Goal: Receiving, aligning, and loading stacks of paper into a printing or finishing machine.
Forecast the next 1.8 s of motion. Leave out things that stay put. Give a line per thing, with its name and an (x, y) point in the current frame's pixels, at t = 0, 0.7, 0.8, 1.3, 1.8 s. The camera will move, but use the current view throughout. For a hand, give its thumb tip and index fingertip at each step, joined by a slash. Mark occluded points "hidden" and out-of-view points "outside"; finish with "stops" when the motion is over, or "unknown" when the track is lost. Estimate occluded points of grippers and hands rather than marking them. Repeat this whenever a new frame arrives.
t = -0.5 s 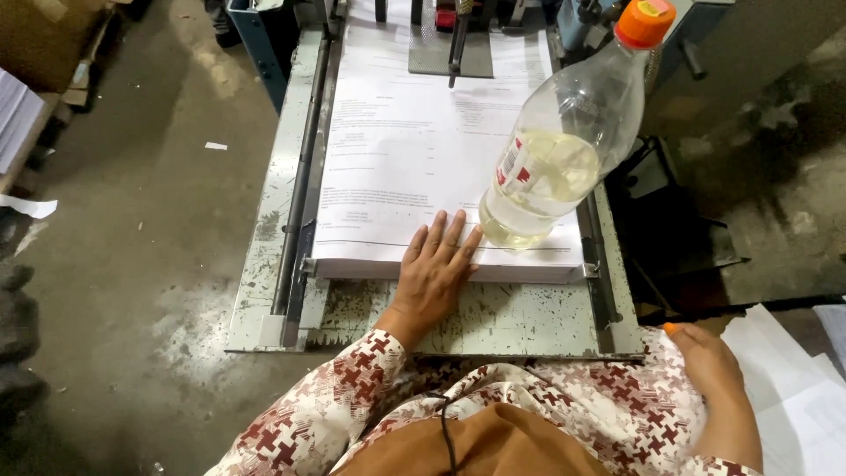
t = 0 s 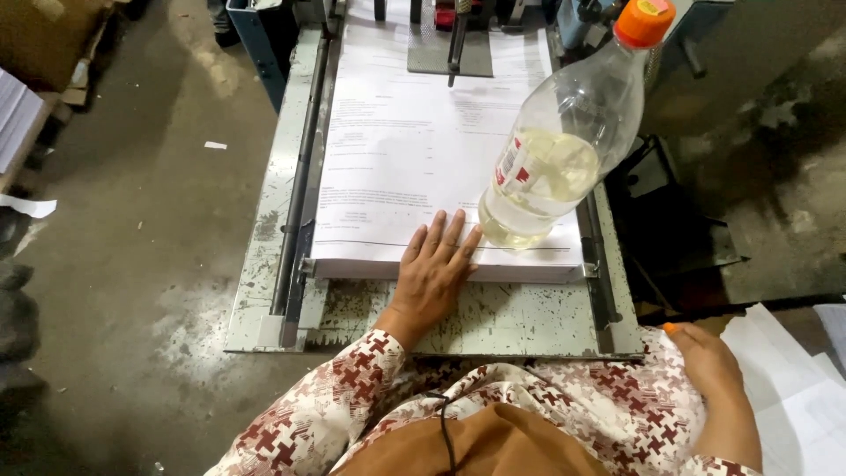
right hand: (673, 324)/(670, 328) (672, 322)/(669, 327) (672, 321)/(669, 327) (681, 315)/(677, 325) (753, 151)/(736, 121)

